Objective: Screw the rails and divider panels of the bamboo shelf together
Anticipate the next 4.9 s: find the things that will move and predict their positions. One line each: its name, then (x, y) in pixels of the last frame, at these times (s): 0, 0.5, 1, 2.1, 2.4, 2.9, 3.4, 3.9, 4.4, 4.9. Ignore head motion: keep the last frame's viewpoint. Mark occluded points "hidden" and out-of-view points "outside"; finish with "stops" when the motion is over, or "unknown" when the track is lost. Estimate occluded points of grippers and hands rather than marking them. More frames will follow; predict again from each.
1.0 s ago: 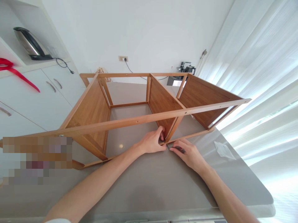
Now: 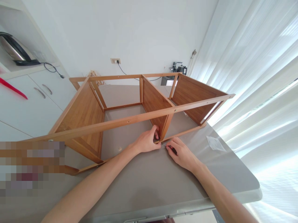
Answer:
small metal hex key: (170, 148) (164, 146) (164, 145) (168, 143) (164, 145) stops

